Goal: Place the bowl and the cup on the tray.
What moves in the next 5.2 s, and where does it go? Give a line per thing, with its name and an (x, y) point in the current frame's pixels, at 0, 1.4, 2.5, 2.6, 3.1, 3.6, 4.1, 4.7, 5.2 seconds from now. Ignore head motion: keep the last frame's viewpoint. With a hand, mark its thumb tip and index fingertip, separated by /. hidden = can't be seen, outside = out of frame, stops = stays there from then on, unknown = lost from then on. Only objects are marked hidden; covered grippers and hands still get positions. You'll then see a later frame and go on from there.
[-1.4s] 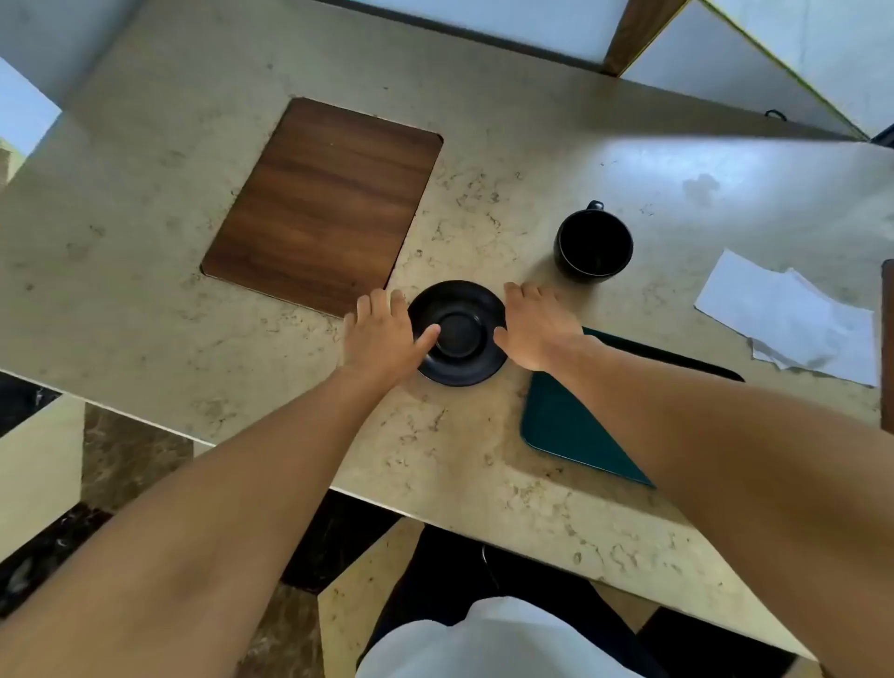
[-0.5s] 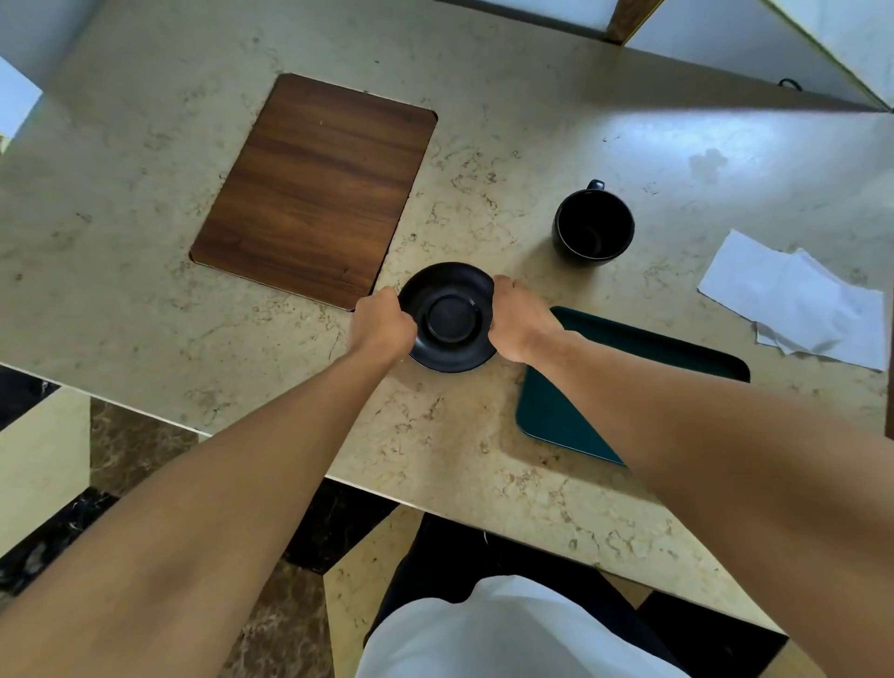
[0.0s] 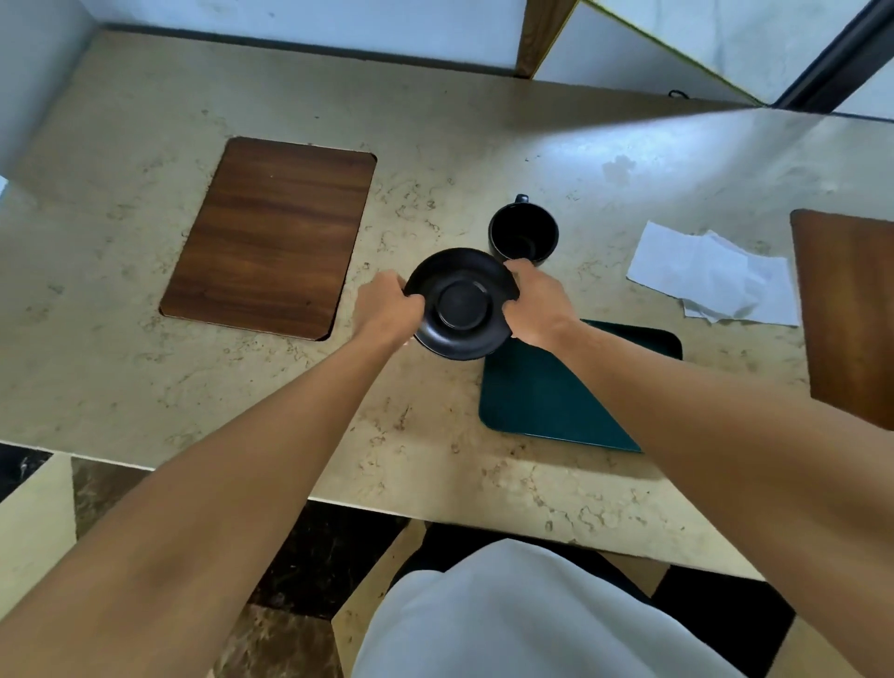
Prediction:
black saucer: (462, 303) (533, 369) (527, 367) (527, 366) (528, 365) (528, 364) (526, 373) stops
left hand: (407, 302)/(409, 299) (482, 359)/(477, 365) (474, 362)/(476, 363) (473, 361)/(477, 361) (474, 357)/(477, 362) (473, 356)/(475, 362) (485, 316)/(469, 312) (478, 266)/(468, 266) (490, 221)/(483, 223)
right hand: (516, 304)/(506, 269) (586, 382)/(584, 359) (584, 381)/(580, 355) (584, 380)/(580, 354) (579, 373)/(580, 350) (577, 369)/(580, 353) (599, 320)/(601, 311) (578, 270)/(576, 262) (547, 257)/(553, 250)

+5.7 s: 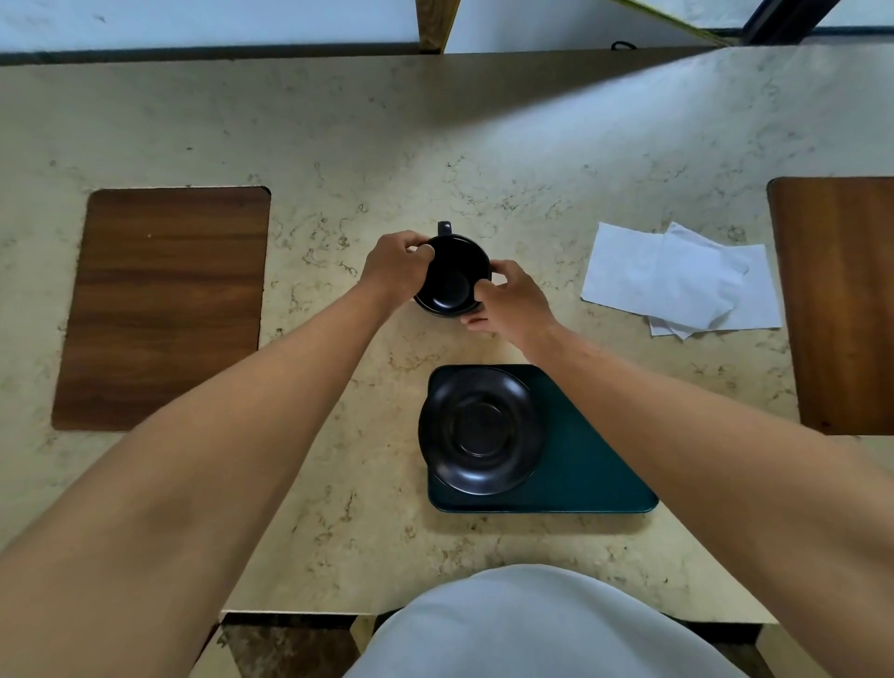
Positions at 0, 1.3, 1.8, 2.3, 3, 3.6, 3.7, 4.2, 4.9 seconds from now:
black cup with handle: (451, 275) (479, 365) (486, 407) (487, 424) (483, 428) stops
left hand: (425, 248)/(435, 245) (444, 341)/(433, 336) (447, 394)/(434, 391) (449, 422)/(443, 421) (446, 420)/(434, 425) (443, 417)/(429, 416) (443, 417)/(429, 415) (442, 418)/(426, 422) (442, 422)/(425, 429)
right hand: (481, 292)/(482, 271) (523, 350)/(509, 359) (530, 384)/(503, 395) (526, 391)/(513, 417) (519, 392)/(516, 426) (519, 393)/(518, 430) (519, 393)/(518, 430) (517, 392)/(523, 434) (514, 389)/(529, 435)

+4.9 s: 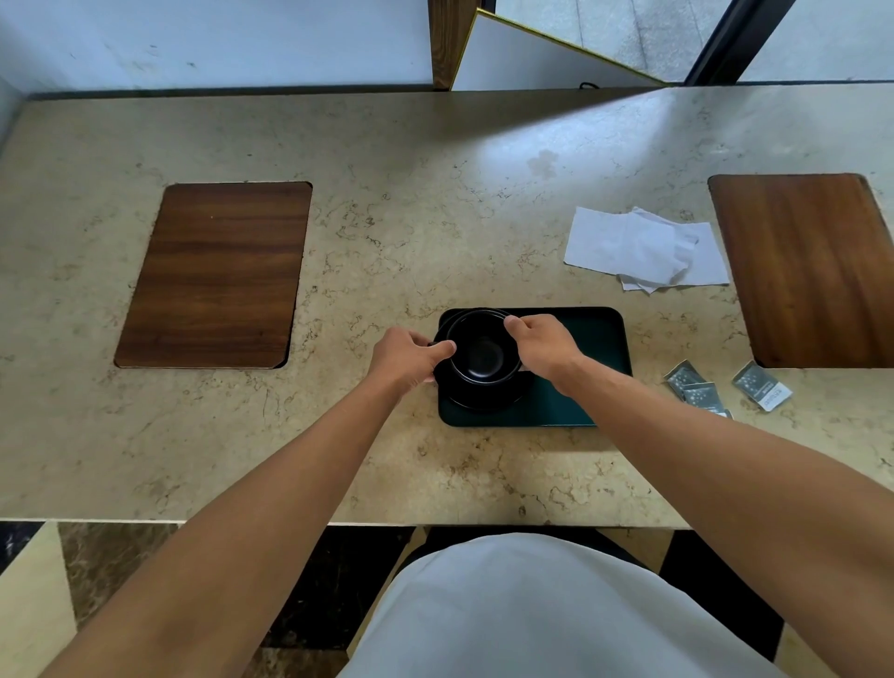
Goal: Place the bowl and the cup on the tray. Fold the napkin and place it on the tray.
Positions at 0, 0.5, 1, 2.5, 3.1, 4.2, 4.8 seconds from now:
white paper napkin: (606, 242) (606, 242) (606, 242) (606, 242) (606, 242) (614, 233) (616, 259)
left hand: (451, 344)/(437, 355) (451, 344)/(438, 355) (458, 312)/(434, 313) (630, 277)/(606, 271) (612, 264)/(601, 261) (605, 247)/(605, 256) (634, 212)/(642, 229)
right hand: (510, 313)/(523, 345) (510, 313)/(512, 349) (534, 299)/(534, 328) (679, 287)/(669, 279) (654, 232)/(643, 222) (635, 217)/(640, 220) (627, 226)/(627, 238)

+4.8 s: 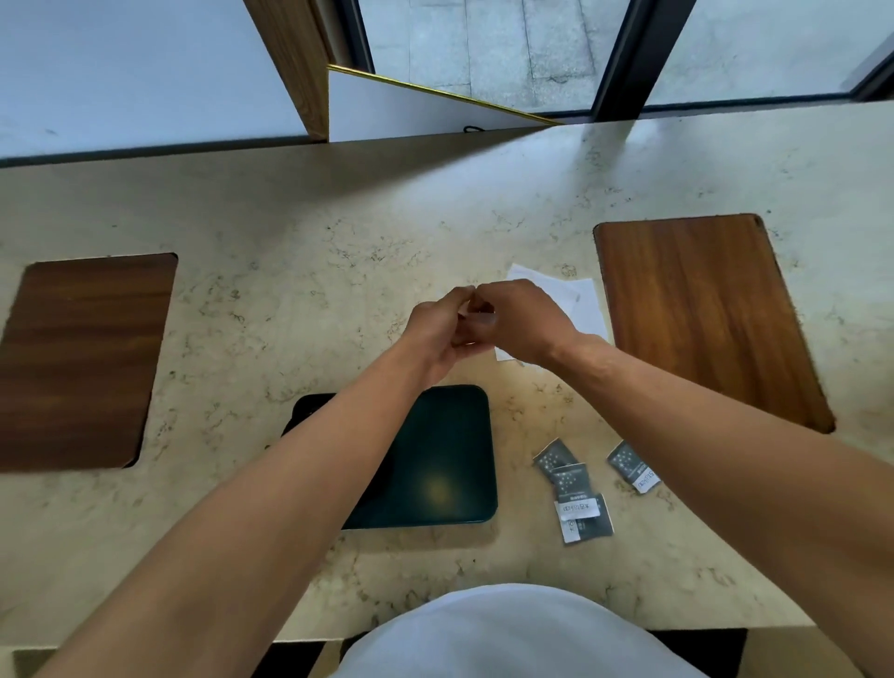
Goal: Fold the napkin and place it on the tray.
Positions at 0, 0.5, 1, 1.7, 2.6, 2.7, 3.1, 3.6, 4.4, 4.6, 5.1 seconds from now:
white paper napkin: (473, 337) (459, 377) (416, 399) (425, 404) (442, 393) (441, 394) (435, 409) (443, 412) (443, 421) stops
left hand: (474, 294)/(488, 309) (421, 356)/(423, 354) (393, 377)/(393, 371) (391, 401)/(387, 370) (398, 382)/(402, 382) (396, 381)/(398, 386) (388, 387)/(386, 388) (407, 395)/(407, 380) (401, 395)/(397, 392) (400, 390)/(397, 391) (422, 411)/(432, 394)
right hand: (464, 312)/(471, 320) (505, 321)/(499, 325) (461, 391)/(451, 351) (462, 380)/(461, 363) (479, 371)/(478, 374) (479, 371)/(476, 375) (477, 373)/(470, 368) (472, 401)/(477, 379) (460, 394)/(472, 375) (457, 393)/(473, 370) (476, 394)/(493, 378)

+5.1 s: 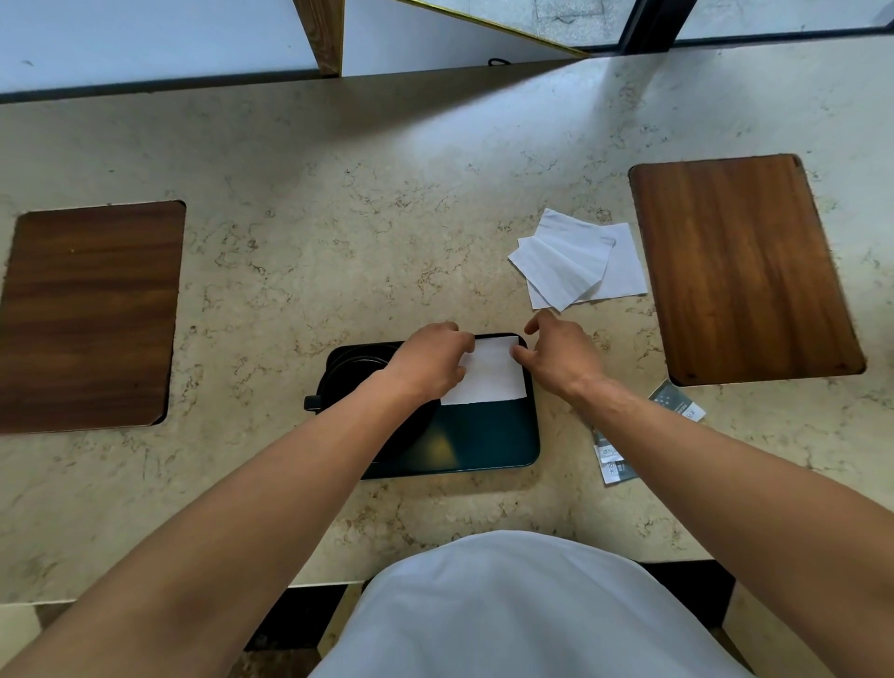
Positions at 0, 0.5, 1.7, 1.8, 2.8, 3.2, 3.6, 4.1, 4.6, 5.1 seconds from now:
white paper napkin: (560, 264) (560, 264) (560, 264) (560, 264) (575, 255) (572, 259) (565, 272) (513, 350) (500, 357) (499, 357)
left hand: (460, 360)/(469, 344) (458, 363)/(467, 350) (496, 312)/(495, 304) (506, 305)/(504, 297) (556, 299)/(556, 253) (567, 281)/(558, 244) (537, 260)/(540, 274) (490, 329)/(499, 312) (481, 331)/(466, 315) (480, 325)/(482, 321)
right hand: (515, 342)/(531, 327) (515, 350)/(526, 332) (561, 321)/(568, 310) (574, 317)/(579, 307) (592, 271)/(579, 258) (587, 275)/(570, 256) (577, 253)/(578, 222) (504, 323)/(511, 305) (505, 322)/(504, 321) (510, 322)/(499, 327)

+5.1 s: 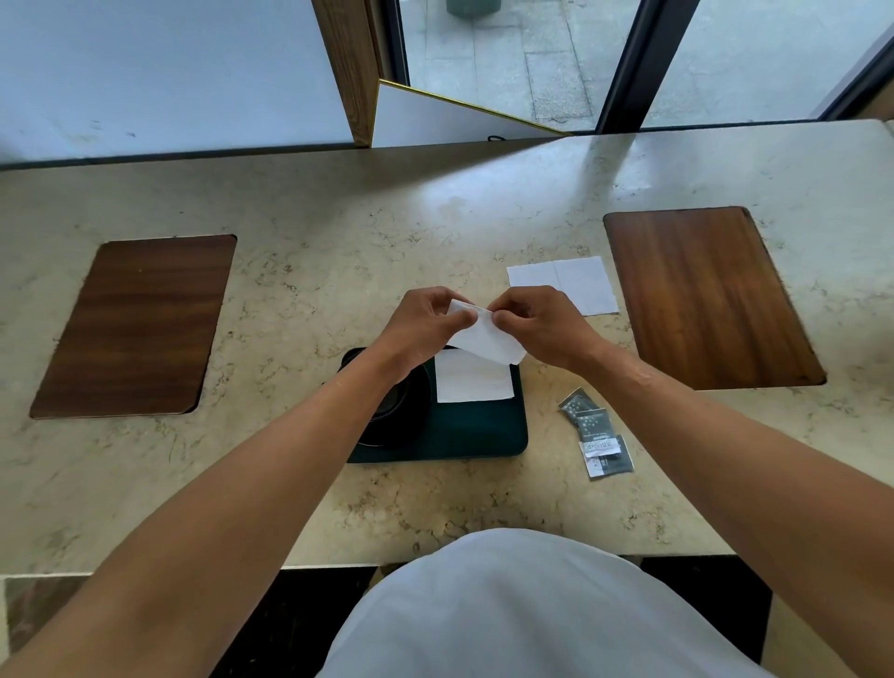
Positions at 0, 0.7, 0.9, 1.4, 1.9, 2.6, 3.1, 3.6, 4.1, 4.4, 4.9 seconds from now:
white paper napkin: (486, 334) (467, 320) (470, 323) (484, 334) (485, 352) (476, 373) stops
left hand: (471, 313)/(474, 310) (460, 296)/(460, 303) (447, 293)/(450, 300) (453, 323)/(449, 322) (451, 343)/(444, 332) (442, 360)/(448, 355) (441, 357)/(447, 345) (438, 355)/(444, 346) (447, 350)/(441, 339) (449, 350)/(440, 341) (461, 340)/(454, 334)
right hand: (496, 312)/(488, 318) (499, 314)/(494, 300) (498, 311)/(498, 316) (502, 318)/(504, 321) (507, 340)/(506, 344) (500, 354)/(508, 364) (502, 350)/(508, 361) (500, 351)/(509, 361) (504, 353)/(518, 356) (504, 354)/(517, 357) (516, 336)/(527, 344)

